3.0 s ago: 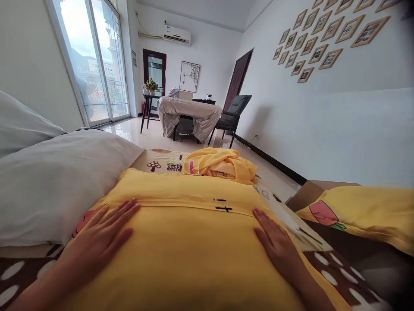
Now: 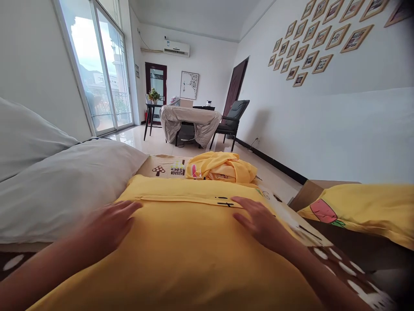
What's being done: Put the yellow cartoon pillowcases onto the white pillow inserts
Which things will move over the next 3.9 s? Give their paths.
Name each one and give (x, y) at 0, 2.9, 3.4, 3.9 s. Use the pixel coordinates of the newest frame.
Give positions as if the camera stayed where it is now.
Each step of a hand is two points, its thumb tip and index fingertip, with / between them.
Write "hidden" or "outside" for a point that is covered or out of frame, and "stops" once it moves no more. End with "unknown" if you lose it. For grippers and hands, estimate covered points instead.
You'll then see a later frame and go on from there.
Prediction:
pillow in yellow rabbit pillowcase: (191, 242) (195, 239) (197, 193) (187, 234)
right hand: (236, 211)/(231, 200) (314, 284)/(300, 249) (362, 177)/(354, 159) (300, 174)/(295, 164)

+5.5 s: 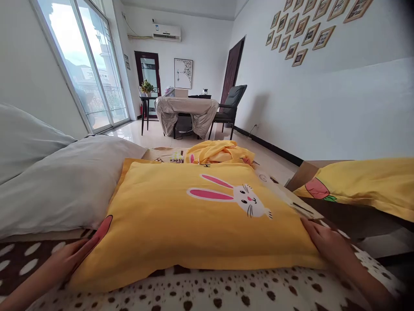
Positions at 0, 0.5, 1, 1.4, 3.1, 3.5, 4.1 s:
right hand: (301, 220)/(298, 226) (321, 236)/(317, 242) (219, 229)/(216, 201) (276, 214)/(271, 200) (241, 169)/(244, 176) (250, 168)/(253, 171) (236, 173)/(234, 172)

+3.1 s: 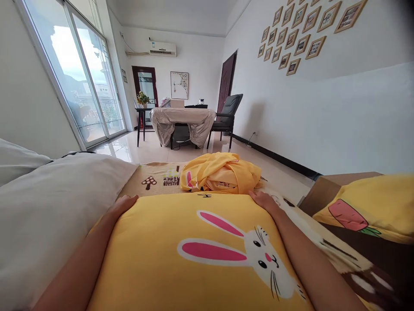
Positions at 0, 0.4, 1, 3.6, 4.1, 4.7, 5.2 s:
empty yellow cartoon pillowcase: (221, 174) (221, 174) (221, 174) (221, 174) (221, 174) (221, 174) (212, 179)
left hand: (138, 196)/(134, 207) (133, 193)/(133, 196) (156, 222)/(162, 206) unknown
right hand: (248, 192)/(251, 200) (260, 192)/(262, 195) (243, 202)/(240, 197) unknown

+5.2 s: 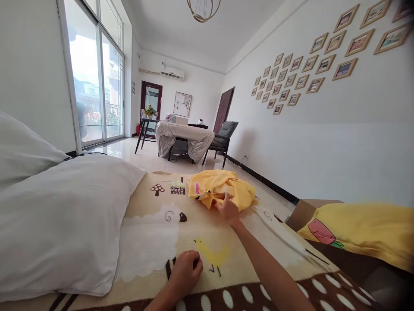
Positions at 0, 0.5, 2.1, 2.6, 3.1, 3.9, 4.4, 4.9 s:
empty yellow cartoon pillowcase: (220, 190) (222, 210) (155, 258) (204, 272) (208, 276) (212, 264) (226, 272) (218, 269)
left hand: (199, 261)/(196, 269) (198, 255)/(200, 255) unknown
right hand: (219, 203)/(220, 199) (212, 240)/(214, 245) (222, 231)/(225, 239) (273, 223)/(275, 232) (240, 238)/(238, 238) (265, 245)/(265, 249) outside/(219, 310) (255, 222)/(252, 225)

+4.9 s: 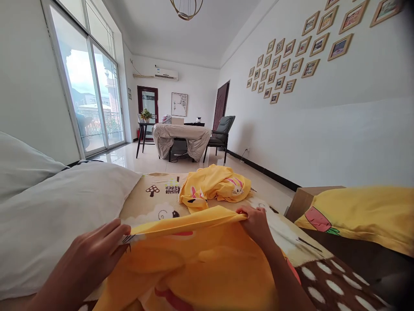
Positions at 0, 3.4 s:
empty yellow cartoon pillowcase: (194, 261) (204, 250)
left hand: (125, 235)/(126, 237) (178, 233)/(178, 223)
right hand: (239, 214)/(236, 217) (190, 214)/(192, 213)

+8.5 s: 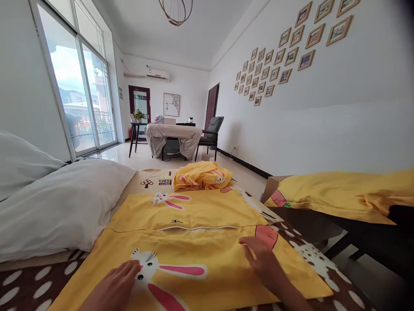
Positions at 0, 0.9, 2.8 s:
left hand: (122, 282)/(138, 270) (160, 234)/(161, 237) (136, 276)/(145, 251)
right hand: (248, 247)/(242, 248) (198, 233)/(198, 233) (230, 248)/(229, 234)

